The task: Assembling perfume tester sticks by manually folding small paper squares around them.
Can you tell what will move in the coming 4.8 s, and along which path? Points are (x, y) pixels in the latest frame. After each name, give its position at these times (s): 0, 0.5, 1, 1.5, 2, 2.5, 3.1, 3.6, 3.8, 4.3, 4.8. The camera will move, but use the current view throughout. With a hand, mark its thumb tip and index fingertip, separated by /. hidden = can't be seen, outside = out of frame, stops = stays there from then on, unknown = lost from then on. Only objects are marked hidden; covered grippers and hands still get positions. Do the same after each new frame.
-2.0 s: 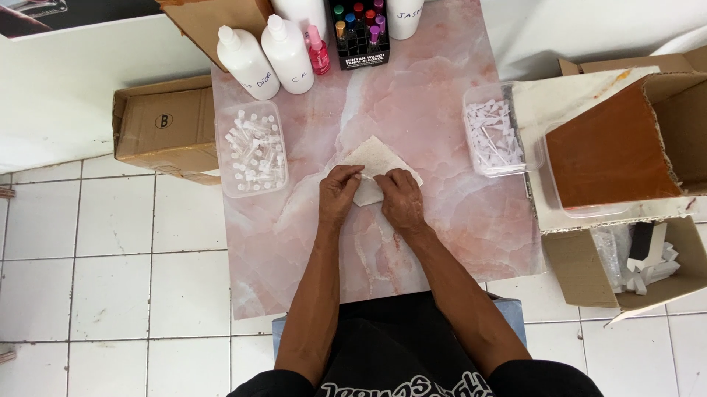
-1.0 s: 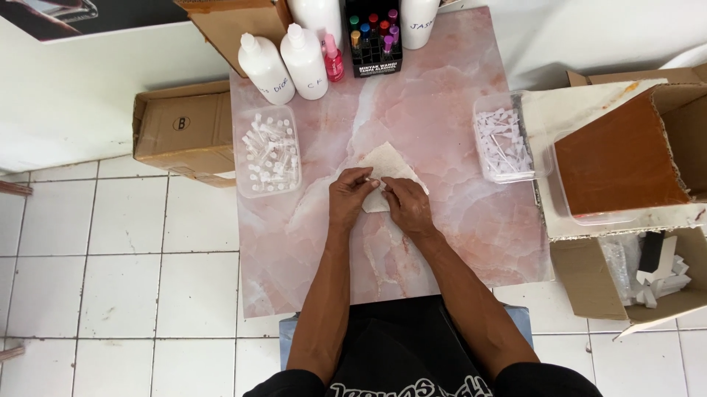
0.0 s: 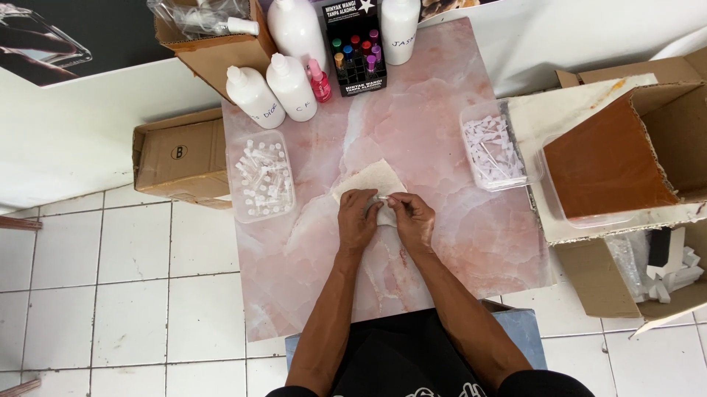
small clear tester vial: (377, 197) (364, 199) (361, 204) (367, 206) (359, 191) (362, 184) hidden hidden hidden hidden hidden
white plastic applicator stick: (386, 197) (377, 200) (377, 203) (408, 182) (409, 170) (402, 174) stops
left hand: (380, 201)/(377, 190) (369, 197)/(363, 192) (375, 207)/(369, 200) (374, 210)/(373, 200) (370, 191)/(363, 183) (374, 183)/(367, 174) (379, 193)/(368, 178) (363, 195)/(355, 189) (392, 196)/(391, 196) (480, 162)/(487, 154) (486, 169)/(489, 150)
right hand: (389, 198)/(391, 195) (381, 203)/(378, 203) (386, 201)/(382, 203) (416, 183)/(414, 178) (418, 177)/(417, 171) (411, 181)/(410, 179) (412, 181)/(412, 180) (416, 184)/(416, 178) (426, 194)/(423, 189) (494, 154)/(492, 151) (497, 170)/(494, 165)

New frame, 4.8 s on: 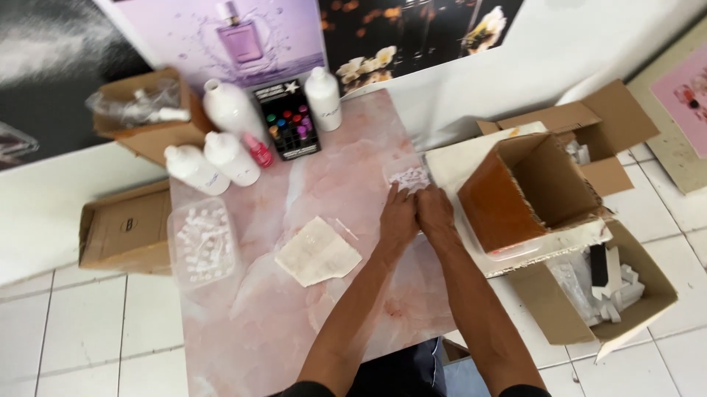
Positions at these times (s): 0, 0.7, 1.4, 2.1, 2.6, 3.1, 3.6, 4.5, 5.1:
small clear tester vial: hidden (355, 204) (295, 233) (304, 239) (304, 243) hidden hidden hidden hidden
white plastic applicator stick: hidden (365, 206) (309, 231) (309, 237) (307, 239) hidden hidden hidden hidden
left hand: (416, 213)/(416, 196) (368, 206)/(355, 193) (298, 232)/(291, 226) (306, 237)/(304, 231) (307, 241)/(303, 232) (306, 243)/(296, 230) (308, 244)/(304, 234) (303, 243)/(308, 237) (308, 236)/(307, 230)
right hand: (424, 213)/(421, 209) (366, 209)/(362, 207) (316, 242)/(307, 229) (310, 242)/(304, 236) (312, 244)/(304, 235) (305, 246)/(297, 236) (304, 245)/(301, 236) (310, 239)/(304, 235) (301, 236)/(302, 235)

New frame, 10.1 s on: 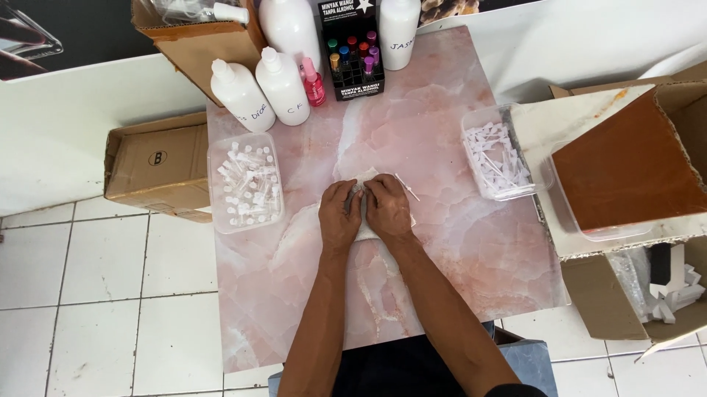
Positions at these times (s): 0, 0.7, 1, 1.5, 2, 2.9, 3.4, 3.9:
right hand: (369, 188)/(365, 185) (379, 180)/(378, 172) (364, 187)/(370, 181) (362, 186)/(362, 181) (358, 188)/(352, 184) (355, 185)/(351, 186) (353, 186)/(352, 191) (377, 189)/(372, 174)

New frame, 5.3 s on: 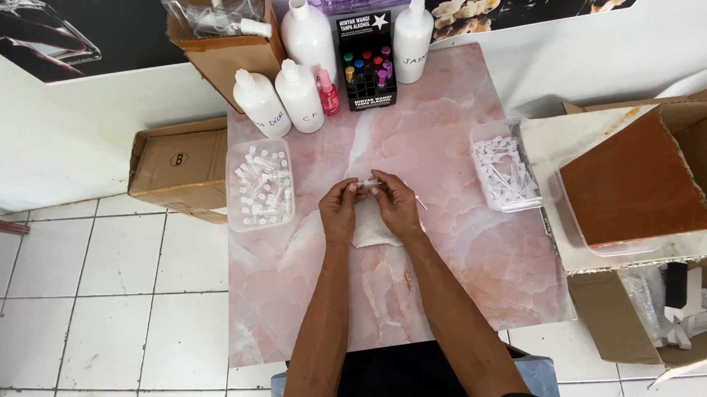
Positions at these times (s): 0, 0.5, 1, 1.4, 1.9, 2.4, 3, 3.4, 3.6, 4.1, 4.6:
white paper tissue: (370, 218) (370, 218) (370, 218) (370, 218) (365, 219) (379, 204) (383, 207) (386, 211) (393, 209) (384, 202) (369, 204)
small clear tester vial: (366, 184) (364, 183) (366, 184) (356, 186) (334, 190) (366, 195) (373, 199) (376, 193) (372, 194) (364, 195) (356, 197)
white plastic applicator stick: (374, 182) (372, 181) (373, 182) (362, 182) (342, 193) hidden hidden hidden hidden hidden hidden
left hand: (352, 185)/(356, 178) (354, 187)/(356, 177) (357, 187)/(358, 178) (359, 188)/(353, 178) (341, 194)/(323, 177) (373, 199)/(370, 185) (381, 200)/(377, 188) (379, 198)/(372, 186) (381, 202)/(383, 191) (377, 204)/(372, 181) (371, 203)/(361, 186)
right hand: (372, 189)/(372, 169) (375, 183)/(372, 173) (379, 184)/(375, 169) (380, 187)/(374, 174) (369, 198)/(367, 196) (379, 196)/(375, 187) (374, 198)/(375, 191) (382, 192)/(379, 206) (418, 186)/(393, 184) (391, 191)/(397, 187) (367, 208)/(368, 189)

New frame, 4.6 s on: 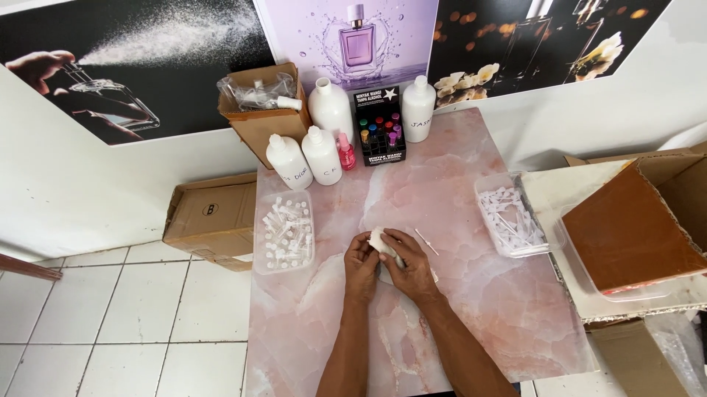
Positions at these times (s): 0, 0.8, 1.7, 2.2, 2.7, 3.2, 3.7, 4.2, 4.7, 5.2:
white paper tissue: (381, 248) (397, 249) (382, 261) (396, 247) (384, 270) (388, 267) (389, 264) (386, 267) (390, 268) (395, 254)
left hand: (383, 249)/(374, 232) (361, 238)/(361, 236) (382, 246)/(378, 234) (382, 247)/(377, 241) (376, 244)/(373, 232) (386, 250)/(379, 234) stops
right hand: (380, 253)/(380, 235) (401, 241)/(394, 242) (388, 253)/(386, 238) (393, 253)/(382, 247) (383, 258)/(385, 246) (390, 252)/(389, 241) (391, 254)/(390, 251) (384, 261)/(391, 248) (387, 257)/(390, 247) (392, 253)/(392, 249)

